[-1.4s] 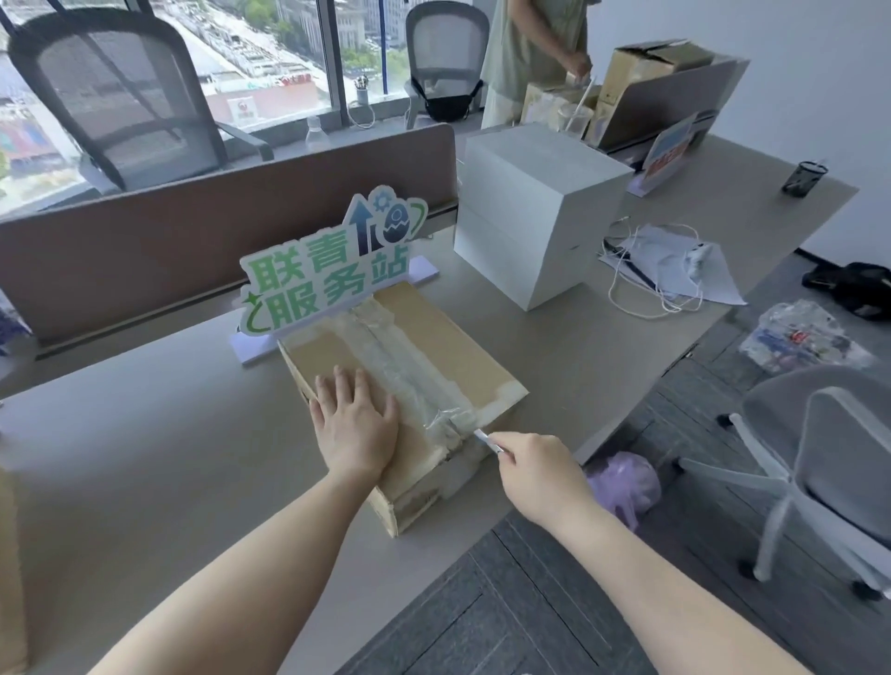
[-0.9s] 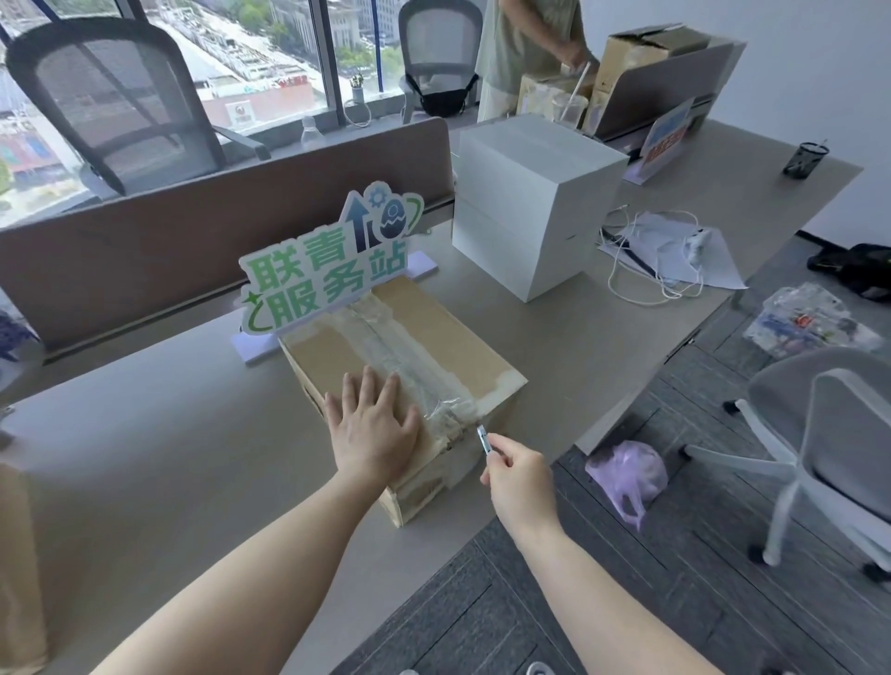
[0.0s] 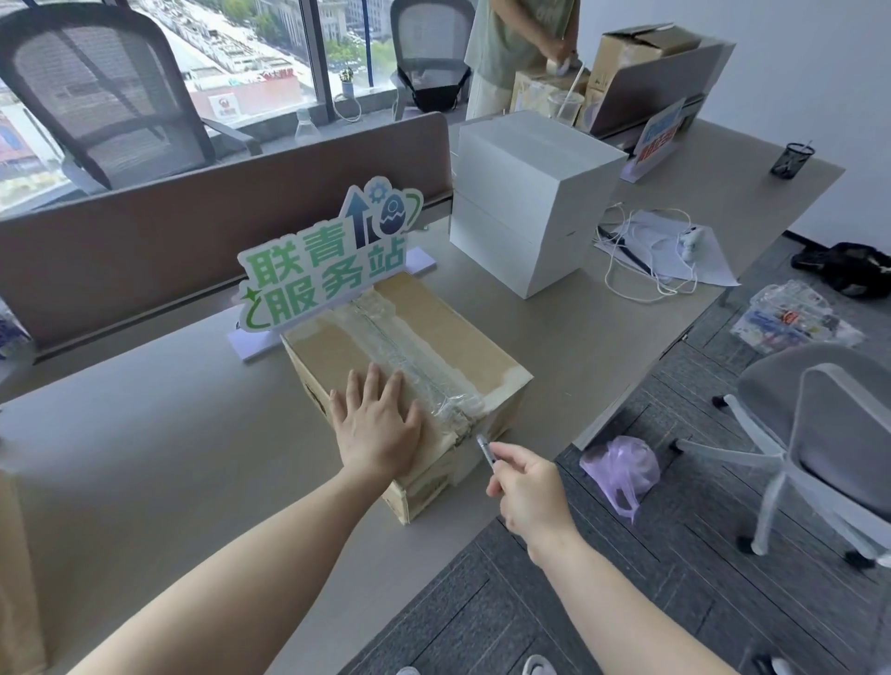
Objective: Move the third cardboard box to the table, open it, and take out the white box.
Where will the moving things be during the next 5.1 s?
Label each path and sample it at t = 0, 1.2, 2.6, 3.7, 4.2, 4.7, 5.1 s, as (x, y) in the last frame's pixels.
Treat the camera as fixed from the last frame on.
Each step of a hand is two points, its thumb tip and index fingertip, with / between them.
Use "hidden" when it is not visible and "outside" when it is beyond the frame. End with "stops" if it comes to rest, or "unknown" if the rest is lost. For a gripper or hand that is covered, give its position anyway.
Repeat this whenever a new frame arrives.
slim metal utility knife: (487, 452) (525, 336) (521, 312) (521, 312) (521, 312) hidden hidden
left hand: (412, 398)/(397, 369) (365, 339)/(332, 318) (328, 297)/(335, 296) (245, 366)/(219, 357) (364, 367)/(277, 335) (341, 349)/(328, 340) (272, 312)/(267, 264)
right hand: (501, 465)/(487, 444) (510, 359)/(509, 357) (362, 278)/(368, 285) (438, 272)/(436, 258) (424, 324)/(408, 304) (425, 280)/(433, 288) (390, 275)/(372, 263)

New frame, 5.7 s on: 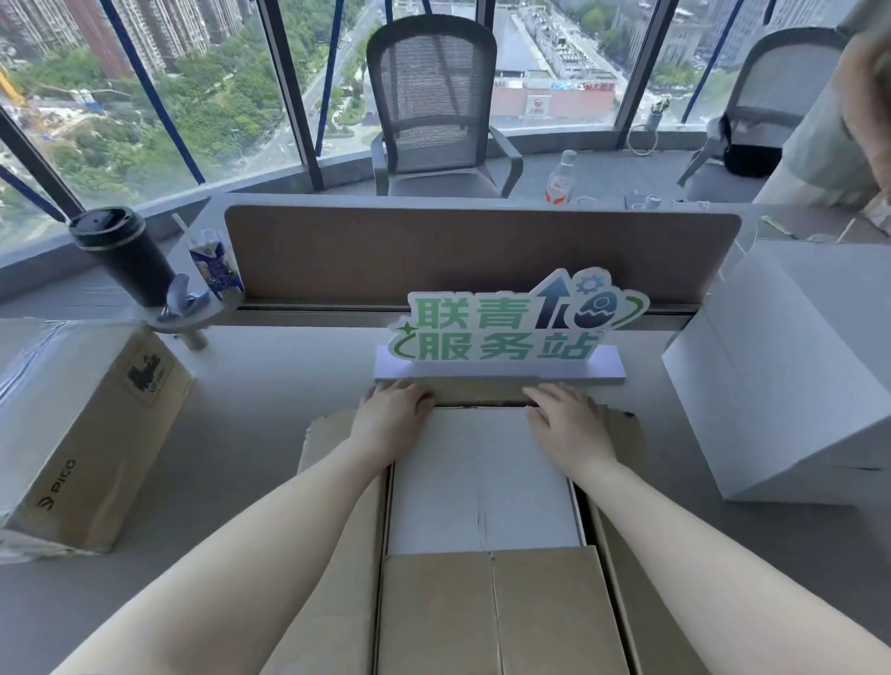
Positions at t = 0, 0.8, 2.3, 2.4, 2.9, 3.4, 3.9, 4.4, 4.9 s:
taped brown cardboard box: (483, 560) (494, 576) outside stops
white box: (482, 494) (482, 494) (487, 549) (486, 543) (488, 533) (491, 527) (490, 528) (473, 541) (476, 521)
left hand: (424, 395)/(428, 396) (458, 523)/(439, 532) (461, 605)/(421, 548) (449, 583)/(411, 543) (445, 570)/(428, 550) (449, 561)/(407, 550) (442, 552)/(418, 579) (434, 559)/(402, 569) (407, 541)/(385, 554)
right hand: (534, 407)/(525, 394) (551, 537)/(558, 551) (550, 617)/(560, 558) (545, 599)/(552, 553) (561, 590)/(578, 500) (557, 563)/(570, 546) (564, 574)/(561, 555) (547, 568)/(575, 559) (560, 560)/(569, 543)

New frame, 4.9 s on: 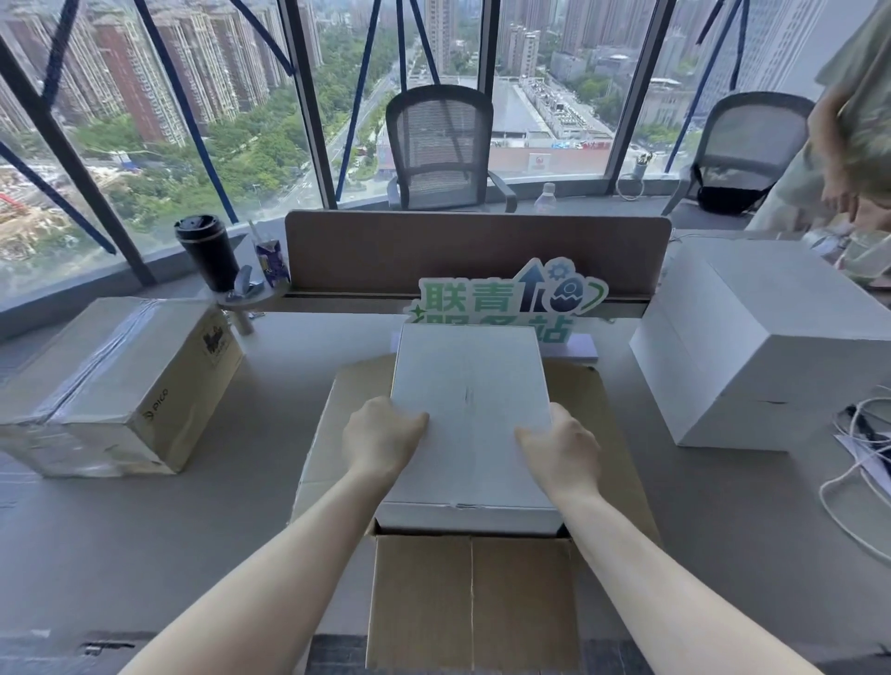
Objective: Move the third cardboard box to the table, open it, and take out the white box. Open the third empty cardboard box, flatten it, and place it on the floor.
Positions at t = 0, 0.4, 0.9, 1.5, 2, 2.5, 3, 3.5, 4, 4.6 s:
taped brown cardboard box: (472, 543) (472, 543) (472, 543) (472, 543) (472, 543) (472, 543) (472, 543) (472, 543) (465, 468) (470, 463)
white box: (469, 425) (486, 375) (653, 276) (828, 246) (803, 254) (808, 239) stops
left hand: (419, 414)/(404, 426) (426, 355)/(405, 375) (618, 237)/(593, 255) (866, 188)/(833, 210) (830, 199)/(797, 214) (812, 219)/(798, 239) (563, 363)/(567, 362) (369, 501)/(402, 507) (378, 542)/(400, 519) (387, 514)/(387, 512)
right hand: (525, 427)/(533, 421) (544, 371)/(554, 364) (770, 257)/(782, 259) outside outside outside (642, 371)/(628, 373) (566, 515)/(537, 503) (570, 571)/(548, 532) (562, 532)/(562, 514)

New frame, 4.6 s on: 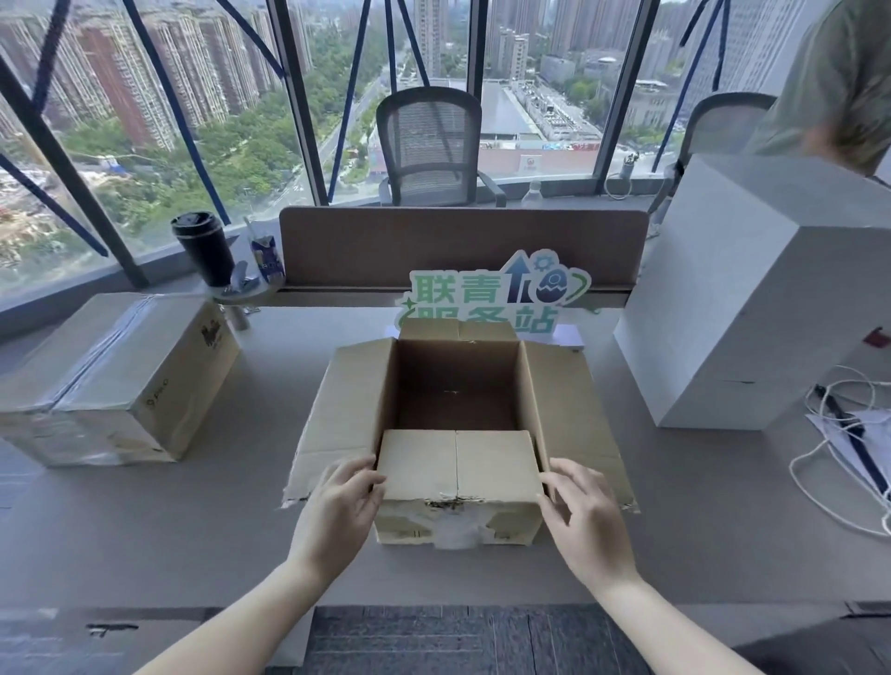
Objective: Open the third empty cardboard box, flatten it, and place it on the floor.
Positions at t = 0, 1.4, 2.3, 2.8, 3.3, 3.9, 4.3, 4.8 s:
taped brown cardboard box: (458, 438) (449, 400) (459, 401) (448, 429) (442, 435) (439, 428) (442, 432) (432, 447)
slim metal utility knife: hidden (602, 499) (602, 499) (602, 499) (599, 483) (597, 471) (595, 465) (584, 425)
left hand: (380, 486)/(380, 486) (375, 349)/(374, 336) (373, 373)/(387, 377) (374, 353)/(369, 380) (392, 391)/(375, 373) (397, 393)/(380, 366) (420, 385)/(408, 366) (421, 387)/(409, 369)
right hand: (544, 500)/(545, 484) (530, 369)/(525, 341) (540, 388)/(528, 380) (529, 364)/(527, 381) (489, 402)/(506, 384) (535, 398)/(531, 410) (589, 464)/(597, 466) (589, 432)/(586, 434)

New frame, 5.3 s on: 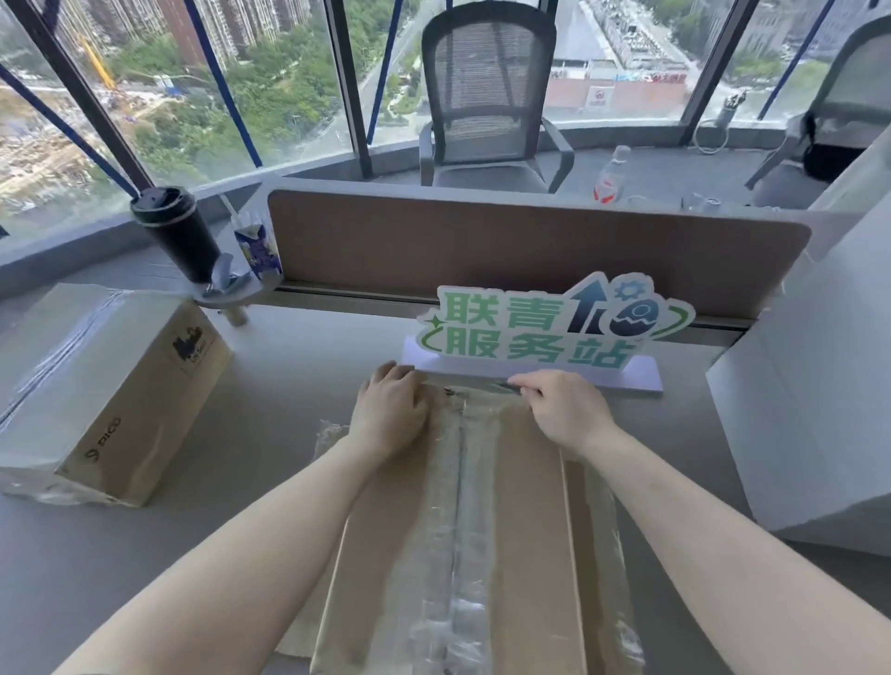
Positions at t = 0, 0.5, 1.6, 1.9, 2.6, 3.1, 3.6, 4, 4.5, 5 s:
slim metal utility knife: (510, 384) (463, 380) (481, 390) (501, 394) hidden hidden hidden hidden hidden outside
left hand: (416, 394)/(422, 376) (423, 386)/(424, 385) (426, 390)/(425, 391) (426, 390)/(424, 392) (418, 443)/(431, 414) (423, 488)/(437, 455) (417, 484)/(433, 455) (415, 489)/(431, 470) (415, 491)/(433, 472) (420, 497)/(431, 470)
right hand: (531, 385)/(508, 380) (483, 368)/(456, 378) (499, 372)/(475, 389) (514, 372)/(493, 393) (488, 429)/(474, 428) (467, 448)/(456, 443) (468, 550)/(460, 537) (469, 622)/(448, 625) outside outside

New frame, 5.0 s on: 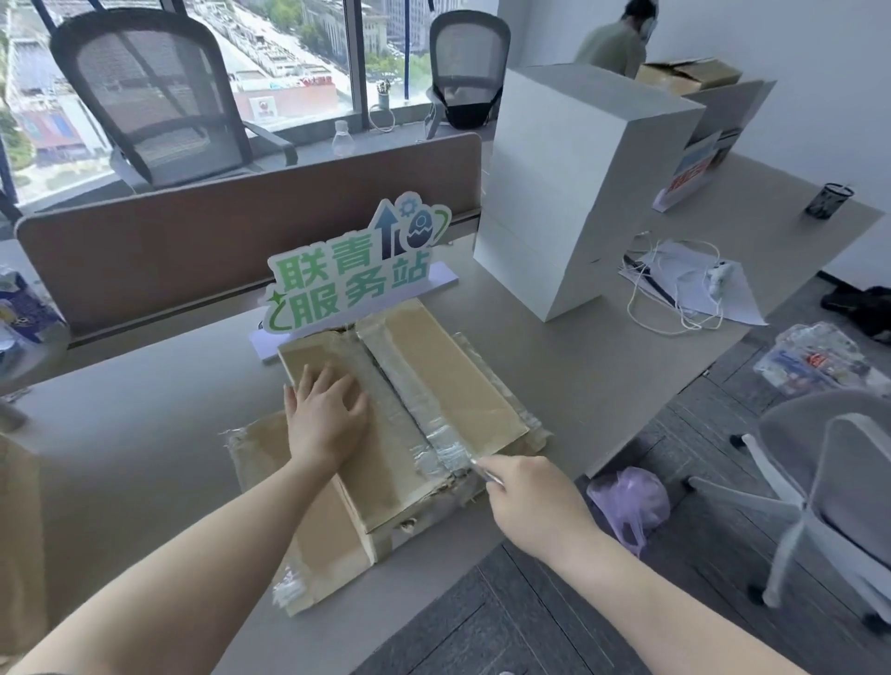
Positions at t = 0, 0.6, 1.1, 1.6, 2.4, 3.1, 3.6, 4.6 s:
slim metal utility knife: (489, 475) (492, 479) (456, 494) (470, 487) (460, 491) (529, 360) (542, 376) hidden
left hand: (364, 393)/(357, 380) (402, 458)/(406, 434) (399, 449)/(408, 438) (386, 440)/(402, 429) (385, 437)/(398, 426) (361, 365)/(354, 347) (366, 352)/(348, 336) (321, 336)/(324, 335)
right hand: (498, 479)/(480, 471) (503, 488)/(488, 475) (460, 505)/(440, 494) (489, 506)/(484, 514) (473, 504)/(456, 491) (537, 373)/(534, 376) (536, 372)/(539, 373) (370, 316)/(373, 322)

